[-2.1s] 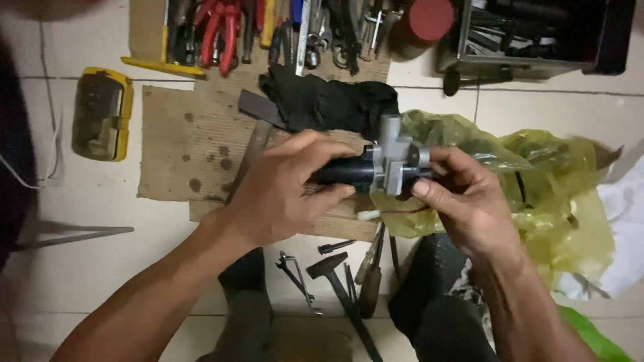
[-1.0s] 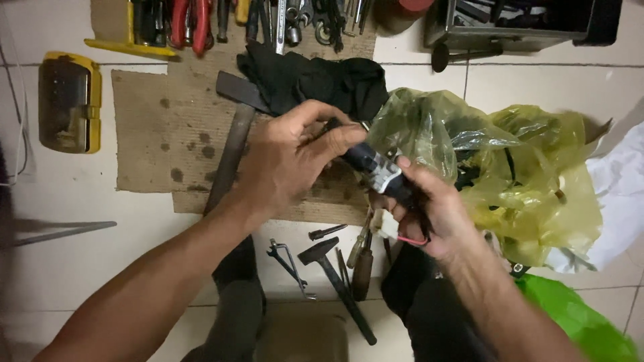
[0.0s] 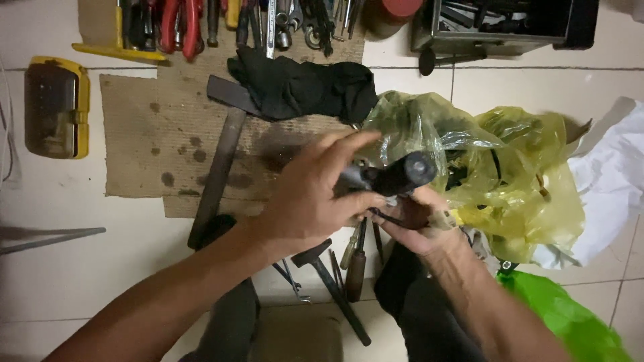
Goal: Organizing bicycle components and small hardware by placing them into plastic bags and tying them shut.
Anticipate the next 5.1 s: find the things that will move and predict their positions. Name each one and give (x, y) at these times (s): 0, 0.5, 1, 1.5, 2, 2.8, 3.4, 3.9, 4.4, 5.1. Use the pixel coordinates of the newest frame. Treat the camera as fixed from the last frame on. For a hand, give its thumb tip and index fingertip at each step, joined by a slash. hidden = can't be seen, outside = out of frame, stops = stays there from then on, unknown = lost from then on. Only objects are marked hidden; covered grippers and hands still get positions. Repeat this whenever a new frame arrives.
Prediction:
black and silver ignition switch with wire: (390, 179) (389, 177) (382, 175) (366, 184) (408, 197) (523, 179) (464, 164) (467, 146) (471, 149) (388, 229)
translucent yellow plastic bag of parts: (428, 144) (428, 144) (428, 144) (428, 144) (428, 144) (480, 147) (497, 151) (484, 146) (455, 149) (432, 146)
left hand: (380, 200)/(374, 137) (378, 197)/(370, 159) (363, 167)/(360, 157) (353, 160)/(351, 156) (365, 163)/(357, 165) (410, 180)/(390, 182) (443, 174)/(438, 175) (472, 175)/(472, 161) (435, 163)/(431, 163) (375, 226)/(397, 241)
right hand: (402, 191)/(383, 175) (392, 186)/(373, 178) (383, 171)/(358, 189) (396, 170)/(385, 159) (420, 191)/(425, 176) (532, 169)/(554, 182) (490, 148)/(479, 170) (454, 146)/(465, 154) (454, 158)/(473, 155) (388, 237)/(393, 207)

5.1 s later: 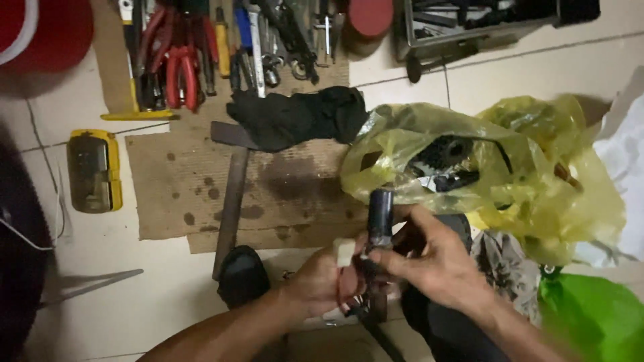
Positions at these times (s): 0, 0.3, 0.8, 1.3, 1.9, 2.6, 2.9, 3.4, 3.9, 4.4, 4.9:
black and silver ignition switch with wire: (377, 246) (296, 215) (190, 162) (206, 177) (238, 188) (255, 177) (243, 159) (224, 141) (224, 140) (235, 140) (220, 132)
black cloth rag: (298, 117) (298, 117) (281, 118) (230, 148) (244, 155) (217, 167) (200, 184) stops
left hand: (367, 244)/(392, 257) (281, 222)/(287, 229) (195, 178)/(166, 147) (225, 194)/(201, 153) (253, 217)/(245, 176) (253, 194)/(250, 164) (248, 168)/(241, 152) (235, 143)/(226, 140) (231, 146)/(234, 134) (241, 150)/(238, 129) (218, 141)/(224, 139)
right hand: (374, 256)/(380, 224) (343, 222)/(343, 189) (291, 135)/(292, 129) (244, 187)/(238, 161) (278, 178)/(285, 174) (300, 158)/(296, 149) (298, 167)/(302, 154) (287, 228)/(279, 198) (275, 225)/(263, 205) (283, 221)/(271, 202) (302, 199)/(290, 179)

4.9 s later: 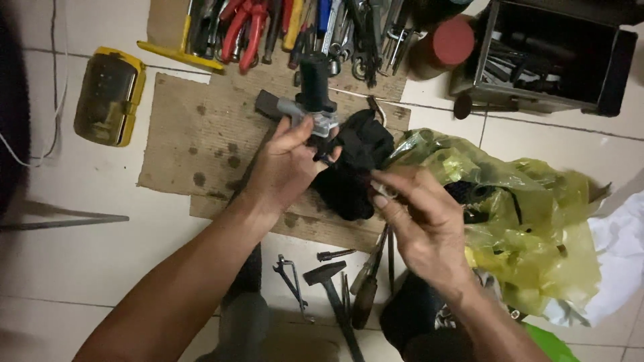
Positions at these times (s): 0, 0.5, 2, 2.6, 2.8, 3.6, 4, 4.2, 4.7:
black and silver ignition switch with wire: (315, 109) (316, 112) (350, 128) (369, 138) (373, 136) (541, 208) (504, 219) (470, 199) (460, 187)
translucent yellow plastic bag of parts: (465, 183) (465, 183) (465, 183) (465, 183) (465, 183) (463, 187) (489, 188) (490, 188) (525, 188)
left hand: (312, 117)/(290, 114) (312, 125)/(309, 101) (335, 132)/(339, 129) (350, 148)/(356, 140) (358, 150)/(357, 146) (427, 220)/(407, 177) (435, 197)/(426, 184) (448, 201)/(425, 211) (478, 190)/(470, 195)
right hand: (385, 199)/(383, 177) (379, 196)/(375, 172) (399, 172)/(401, 155) (392, 170)/(392, 160) (394, 176)/(396, 166) (567, 245)/(571, 225) (541, 247)/(538, 230) (496, 218)/(499, 204) (485, 206)/(516, 190)

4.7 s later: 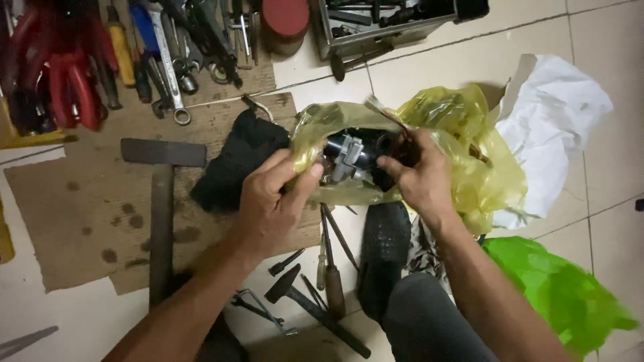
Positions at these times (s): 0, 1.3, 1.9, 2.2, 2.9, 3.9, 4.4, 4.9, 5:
black and silver ignition switch with wire: (350, 156) (383, 158) (413, 164) (453, 150) (442, 153) hidden hidden hidden hidden
translucent yellow plastic bag of parts: (352, 151) (394, 158) (442, 166) (485, 158) (482, 155) (446, 135) (434, 140) (448, 143) (449, 142)
left hand: (324, 168)/(326, 173) (297, 196)/(277, 190) (326, 192)/(308, 195) (300, 152)/(301, 159) (325, 159)/(316, 151) (426, 174)/(424, 156) (419, 164)/(406, 177) (419, 164)/(410, 165) (417, 165)/(410, 166)
right hand: (378, 164)/(401, 136) (406, 159)/(431, 127) (507, 162)/(490, 153) (585, 125)/(569, 125) (545, 177)/(545, 157) (448, 164)/(437, 150) (426, 175)/(429, 154) (430, 163)/(441, 142) (432, 165)/(433, 156)

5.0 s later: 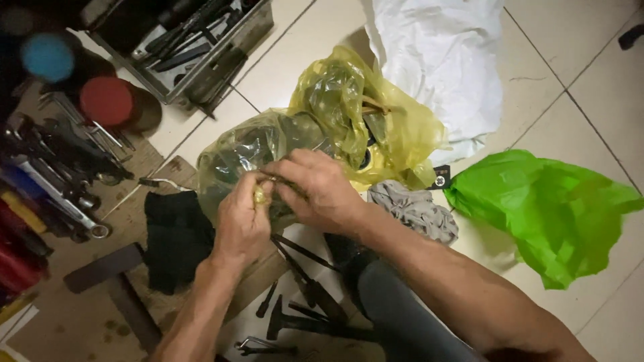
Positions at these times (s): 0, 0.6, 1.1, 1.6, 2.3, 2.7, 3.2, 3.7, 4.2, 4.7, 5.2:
translucent yellow plastic bag of parts: (260, 159) (262, 157) (263, 164) (255, 161) (247, 167) (250, 167) (252, 167) (247, 172) (219, 167) (226, 176) (219, 175)
left hand: (270, 182)/(271, 183) (258, 182)/(252, 178) (265, 195)/(251, 184) (254, 183)/(254, 173) (255, 198)/(252, 205) (257, 199)/(255, 208) (256, 197)/(242, 197) (251, 205)/(241, 215) (227, 193)/(218, 207) (219, 217)/(221, 217) (235, 193)/(233, 186)
right hand: (271, 183)/(263, 174) (273, 179)/(279, 177) (273, 210)/(279, 217) (271, 189)/(274, 182) (260, 180)/(263, 174) (252, 176)/(256, 160) (252, 188)/(250, 184) (260, 145)/(263, 144) (237, 122)/(237, 118) (257, 139)/(256, 135) (259, 154)/(255, 147)

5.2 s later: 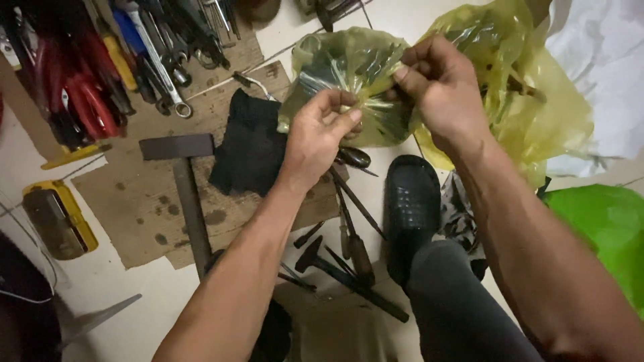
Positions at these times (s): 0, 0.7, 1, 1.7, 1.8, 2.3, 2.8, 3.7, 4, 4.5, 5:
translucent yellow plastic bag of parts: (349, 85) (347, 77) (350, 73) (357, 72) (353, 74) (352, 75) (345, 76) (362, 75) (360, 75) (372, 78) (379, 89)
left hand: (357, 112)/(355, 103) (361, 109)/(360, 98) (354, 100)/(354, 90) (347, 85)/(335, 68) (348, 96)/(335, 71) (343, 111)/(338, 84) (343, 109)/(342, 97) (356, 115)/(347, 111) (350, 122)/(343, 118) (357, 126)/(344, 107) (499, 162)/(479, 120)
right hand: (403, 76)/(404, 66) (365, 85)/(358, 82) (362, 105)/(361, 96) (358, 92)/(357, 80) (359, 99)/(358, 91) (355, 119)/(350, 108) (354, 106)/(350, 113) (369, 108)/(369, 100) (369, 101)/(371, 95) (429, 105)/(456, 82) (567, 141)/(564, 148)

